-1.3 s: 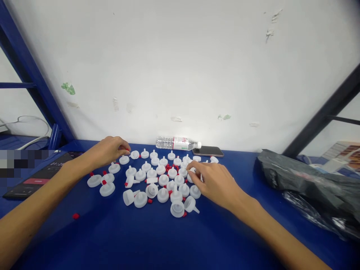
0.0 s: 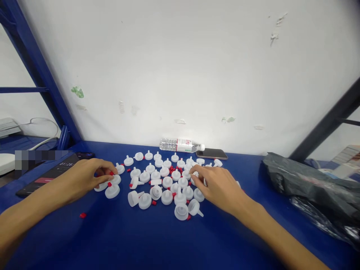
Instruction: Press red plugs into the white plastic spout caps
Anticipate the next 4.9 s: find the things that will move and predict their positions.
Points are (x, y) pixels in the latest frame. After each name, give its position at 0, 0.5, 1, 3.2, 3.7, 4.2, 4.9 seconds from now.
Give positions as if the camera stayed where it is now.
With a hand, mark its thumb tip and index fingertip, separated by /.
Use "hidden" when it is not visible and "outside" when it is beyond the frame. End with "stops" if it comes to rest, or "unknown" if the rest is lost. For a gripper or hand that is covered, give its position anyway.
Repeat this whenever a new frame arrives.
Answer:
small red plug: (111, 173) (114, 164) (124, 181) hidden hidden hidden hidden
left hand: (115, 175)/(115, 177) (120, 168)/(119, 167) (121, 170)/(121, 166) unknown
right hand: (196, 175)/(192, 177) (197, 175)/(193, 178) (196, 175)/(193, 177) (227, 149)/(221, 142) (219, 151)/(203, 148) (236, 150)/(236, 148) (230, 154)/(231, 151)

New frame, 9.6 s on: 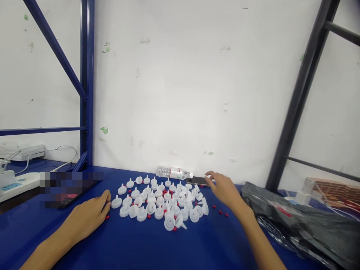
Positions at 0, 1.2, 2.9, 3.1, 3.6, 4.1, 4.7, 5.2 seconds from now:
white plastic spout cap: (179, 221) (184, 216) (169, 214) (166, 213) (100, 198) (101, 202) (100, 203) hidden
white plastic spout cap: (169, 224) (169, 224) (169, 224) (169, 224) (169, 224) (170, 222) (174, 218) (178, 209)
right hand: (207, 180)/(205, 178) (182, 216)/(180, 217) (161, 220)/(164, 208) (157, 221)/(165, 201) (175, 207)/(169, 201) (172, 220)/(169, 212) (175, 217)/(168, 214) (176, 207)/(170, 208)

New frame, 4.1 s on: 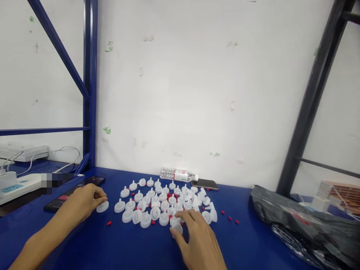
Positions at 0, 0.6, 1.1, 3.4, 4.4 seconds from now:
white plastic spout cap: (177, 230) (181, 226) (186, 217) hidden (83, 221)
white plastic spout cap: (175, 221) (175, 221) (175, 221) (175, 221) (170, 241)
left hand: (107, 198)/(105, 202) (107, 197)/(105, 191) (110, 223)/(109, 222) unknown
right hand: (178, 228)/(174, 218) (182, 225)/(174, 221) (183, 213)/(177, 214) (189, 204)/(182, 204) (174, 232)/(170, 234)

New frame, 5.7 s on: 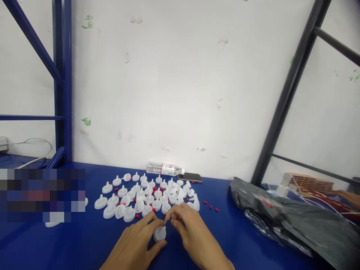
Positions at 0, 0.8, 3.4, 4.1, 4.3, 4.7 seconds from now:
white plastic spout cap: (160, 233) (162, 234) hidden (77, 223) stops
white plastic spout cap: hidden hidden (162, 234) (157, 226) stops
small red plug: hidden hidden (165, 215) (167, 220) (165, 222) (163, 226)
left hand: (160, 241)/(166, 227) (158, 242)/(165, 217) unknown
right hand: (177, 222)/(165, 222) (163, 225)/(160, 228) (172, 214)/(163, 213) (170, 223)/(166, 224) (169, 225)/(165, 225) (168, 226)/(162, 226)

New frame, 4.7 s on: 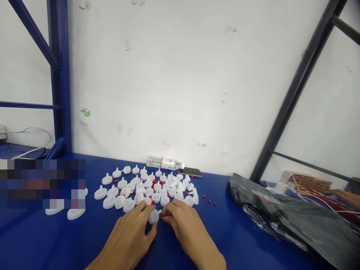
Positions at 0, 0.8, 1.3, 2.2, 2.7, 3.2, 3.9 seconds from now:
white plastic spout cap: (154, 217) (152, 216) (155, 219) (159, 216) (159, 223) (157, 220) (158, 216)
left hand: (149, 219)/(155, 211) (144, 218)/(153, 203) (149, 219)/(158, 205) (164, 201)/(166, 207) (165, 211)/(169, 216) (164, 210)/(168, 218) (158, 198)/(155, 197)
right hand: (166, 218)/(161, 218) (164, 219)/(161, 219) (163, 220)/(161, 220) (161, 208)/(154, 206) (158, 216)/(152, 211) (150, 232)/(149, 211) (153, 223)/(158, 193)

